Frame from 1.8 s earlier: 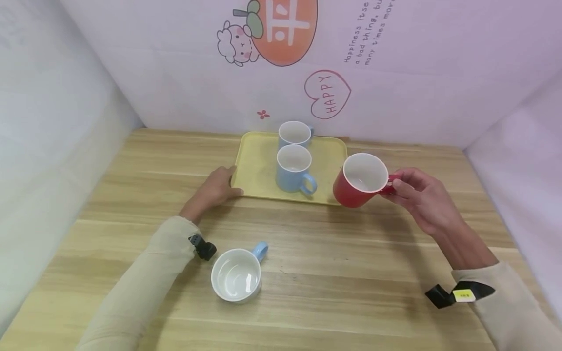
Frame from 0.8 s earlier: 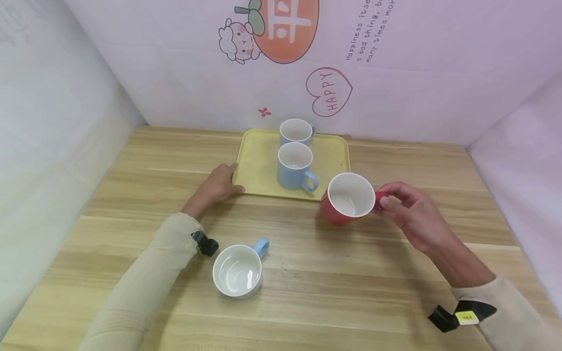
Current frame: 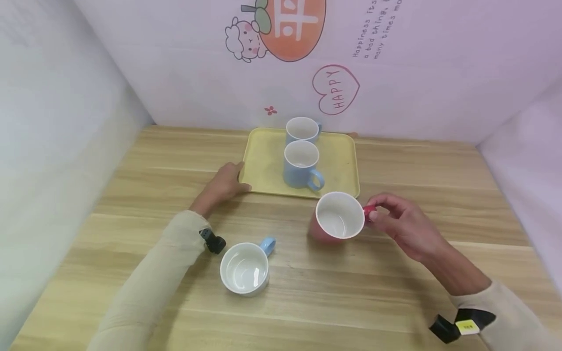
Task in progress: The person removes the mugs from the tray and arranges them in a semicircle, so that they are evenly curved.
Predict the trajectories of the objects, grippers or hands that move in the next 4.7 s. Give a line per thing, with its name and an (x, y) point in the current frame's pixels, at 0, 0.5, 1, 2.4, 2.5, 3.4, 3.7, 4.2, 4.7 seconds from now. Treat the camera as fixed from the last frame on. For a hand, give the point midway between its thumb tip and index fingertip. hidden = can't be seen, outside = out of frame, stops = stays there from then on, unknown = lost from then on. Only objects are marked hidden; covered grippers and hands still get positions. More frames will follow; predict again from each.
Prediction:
red mug: (337, 217) (325, 232) (314, 242) (295, 251) (295, 249) (291, 251) (290, 248) stops
right hand: (371, 214) (359, 228) (348, 233) (326, 238) (325, 238) (319, 236) stops

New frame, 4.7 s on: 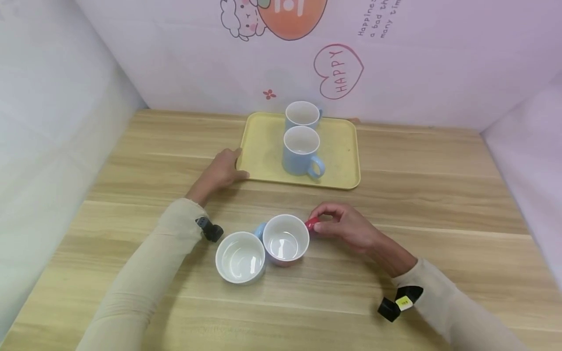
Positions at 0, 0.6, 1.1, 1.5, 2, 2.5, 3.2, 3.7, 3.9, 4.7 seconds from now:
right hand: (316, 226) (322, 218) (326, 207) (330, 196) (336, 180) (339, 169) (332, 164) (328, 162) (326, 161) (323, 161)

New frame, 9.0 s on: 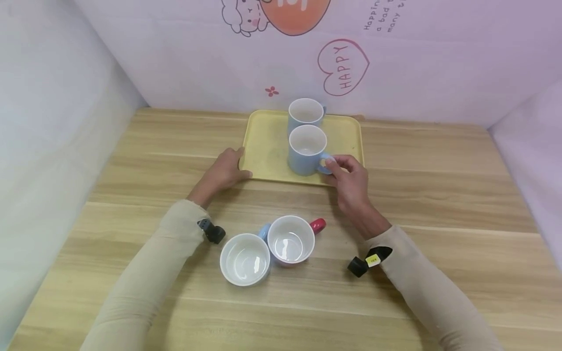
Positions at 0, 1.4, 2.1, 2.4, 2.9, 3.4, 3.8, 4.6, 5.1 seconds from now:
light blue mug: (307, 150) (318, 152) (328, 158) (334, 162) (343, 169) (354, 178) (361, 185) (365, 207) (362, 224)
right hand: (333, 159) (349, 160) (361, 165) (370, 170) (379, 178) (394, 190) (400, 197) (406, 215) (405, 230)

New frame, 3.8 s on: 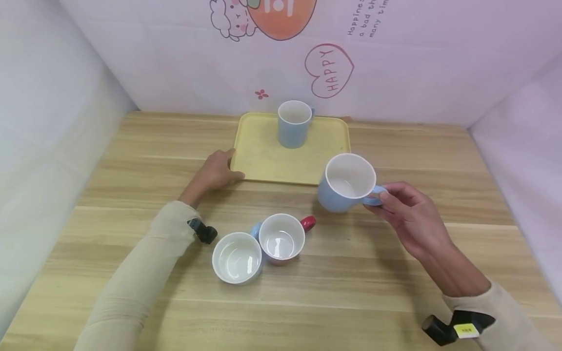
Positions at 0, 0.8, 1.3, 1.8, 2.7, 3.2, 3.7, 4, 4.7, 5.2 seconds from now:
light blue mug: (347, 182) (351, 203) (349, 220) (339, 239) (330, 242) (328, 244) stops
right hand: (384, 192) (390, 210) (389, 224) (379, 238) (368, 240) (365, 241) (363, 240) (362, 240) (362, 241) (366, 235)

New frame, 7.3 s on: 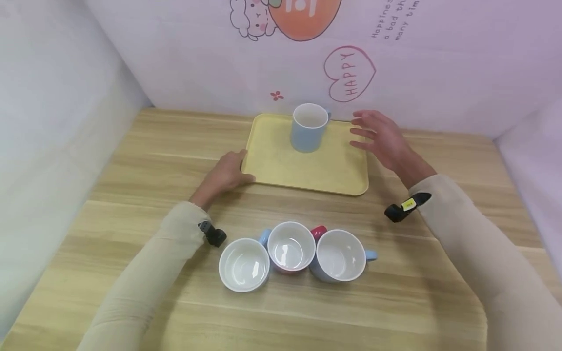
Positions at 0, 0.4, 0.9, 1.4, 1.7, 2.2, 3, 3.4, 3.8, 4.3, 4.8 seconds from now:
light blue mug: (309, 128) (309, 128) (309, 128) (309, 128) (308, 128) (310, 130) (312, 133) (313, 135) (320, 135) (332, 137) (349, 144)
right hand: (363, 114) (353, 110) (341, 107) (334, 110) (331, 111) (333, 114) (339, 126) (341, 131) (350, 132) (364, 136) (382, 143)

